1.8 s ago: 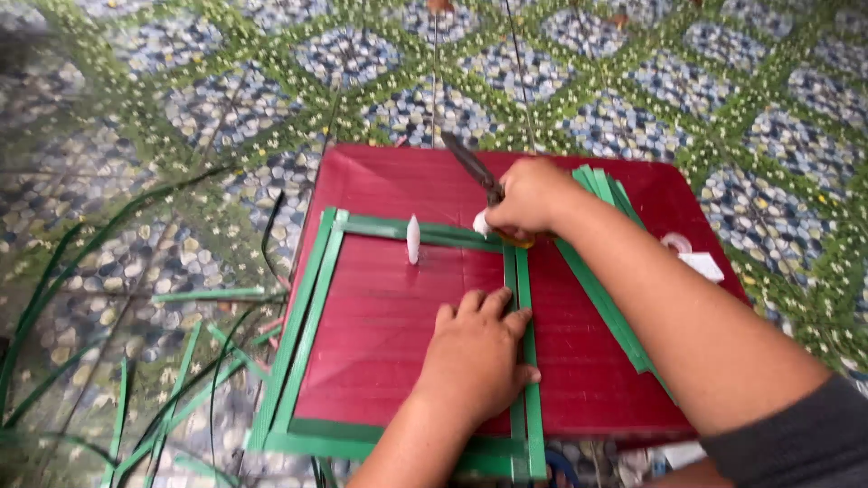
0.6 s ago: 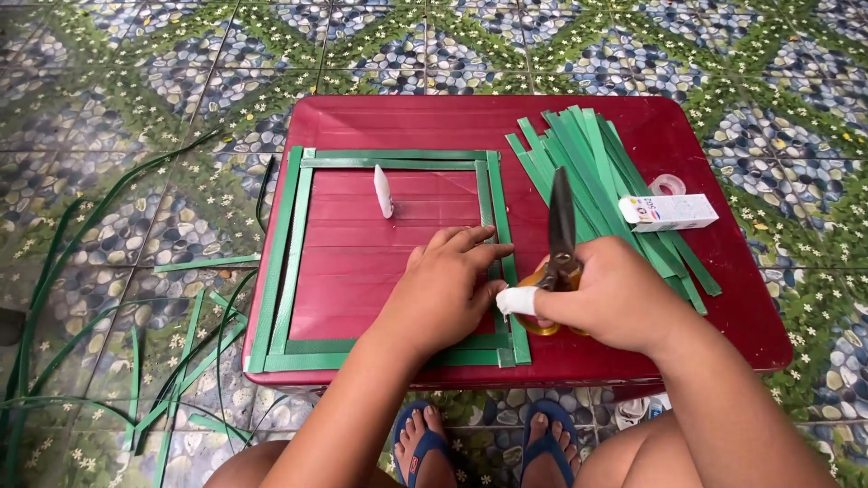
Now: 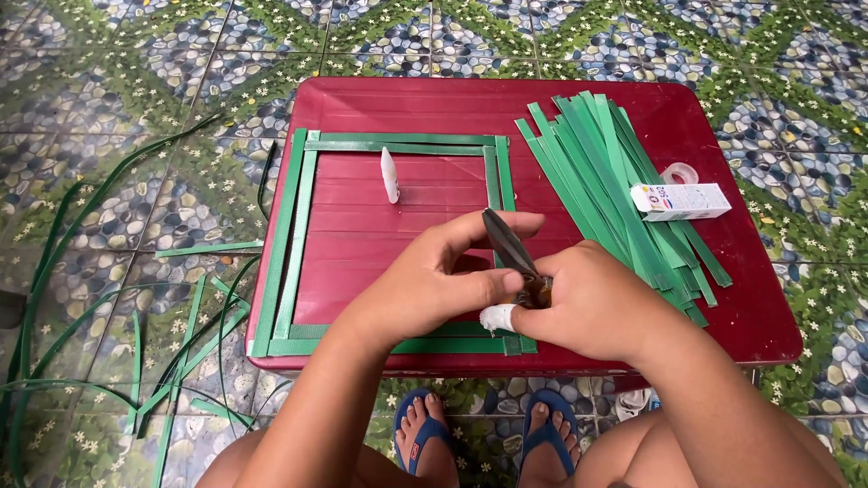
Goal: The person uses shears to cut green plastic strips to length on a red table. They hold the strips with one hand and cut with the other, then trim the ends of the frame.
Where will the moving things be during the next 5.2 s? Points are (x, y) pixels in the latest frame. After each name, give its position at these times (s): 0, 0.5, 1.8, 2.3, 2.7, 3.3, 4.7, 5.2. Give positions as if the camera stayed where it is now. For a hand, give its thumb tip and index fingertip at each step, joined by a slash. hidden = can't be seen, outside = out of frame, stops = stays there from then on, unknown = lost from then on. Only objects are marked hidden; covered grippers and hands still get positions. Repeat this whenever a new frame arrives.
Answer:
yellow-handled metal shears: (532, 282) (522, 286) (499, 291) (492, 293) (483, 296) (475, 297) (470, 299) (471, 305)
left hand: (510, 283)/(535, 221) (471, 361)/(475, 338) (469, 339)/(439, 343) (464, 202)/(446, 268) (445, 206)/(435, 273) (424, 215)/(421, 279) (398, 212)/(407, 275) (399, 218)/(409, 282)
right hand: (512, 317)/(548, 328) (507, 317)/(549, 326) (485, 319)/(529, 324) (488, 318)/(532, 329) (489, 320)/(528, 323) (482, 322)/(511, 317) (509, 300)/(491, 326) (509, 304)/(504, 334)

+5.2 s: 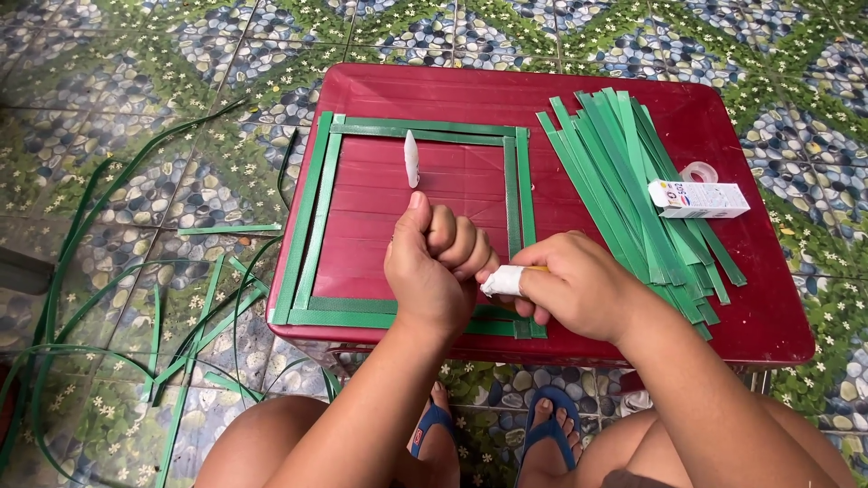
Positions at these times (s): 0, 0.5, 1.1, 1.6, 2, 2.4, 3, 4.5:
left hand: (421, 193)/(427, 256) (419, 194)/(425, 258) (421, 197)/(427, 261) (422, 200)/(428, 264) (417, 204)/(421, 267) (412, 208)/(415, 269) (451, 215)/(449, 273) (440, 222)/(439, 279)
right hand: (522, 283)/(515, 314) (516, 266)/(500, 302) (516, 263)/(506, 307) (518, 269)/(508, 310) (514, 271)/(513, 319) (514, 274)/(521, 324) (514, 259)/(521, 321) (524, 241)/(511, 298)

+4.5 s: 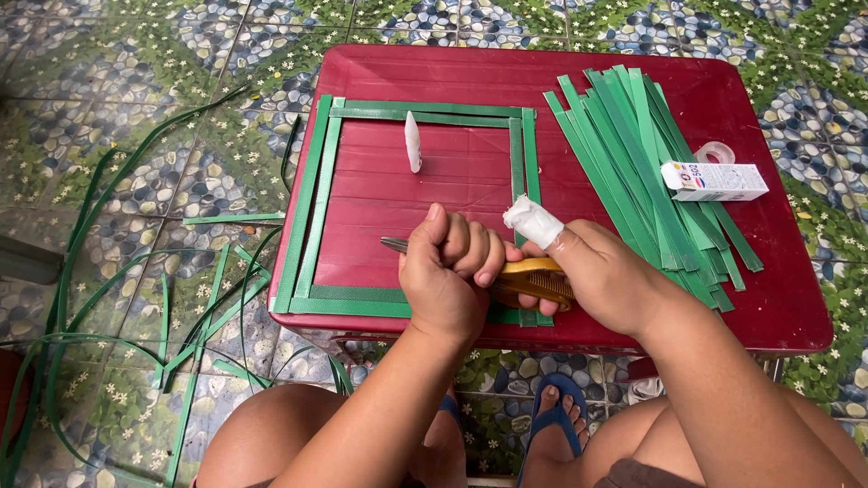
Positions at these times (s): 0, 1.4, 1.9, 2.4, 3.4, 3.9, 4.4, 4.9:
right hand: (531, 227)/(517, 287) (519, 243)/(526, 307) (524, 242)/(528, 307) (532, 237)/(520, 287) (518, 234)/(526, 301) (522, 237)/(526, 298) (525, 242)/(524, 302) (526, 245)/(526, 301)

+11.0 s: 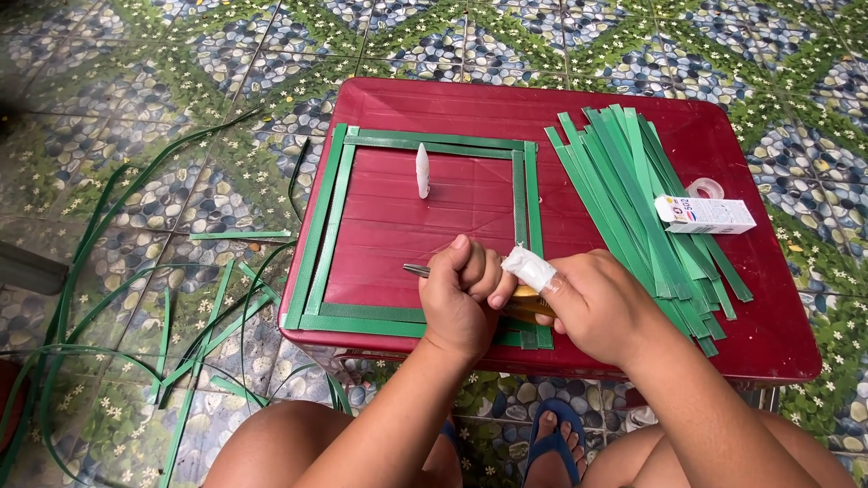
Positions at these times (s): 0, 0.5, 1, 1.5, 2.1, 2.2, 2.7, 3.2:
left hand: (470, 239)/(461, 288) (465, 242)/(459, 289) (456, 245)/(454, 292) (454, 243)/(456, 291) (452, 232)/(451, 284) (449, 230)/(447, 282) (474, 229)/(467, 286) (479, 223)/(473, 280)
right hand: (537, 273)/(545, 326) (540, 281)/(558, 330) (544, 278)/(563, 319) (541, 278)/(562, 317) (537, 275)/(549, 322) (532, 275)/(541, 323) (534, 277)/(523, 322) (545, 260)/(518, 302)

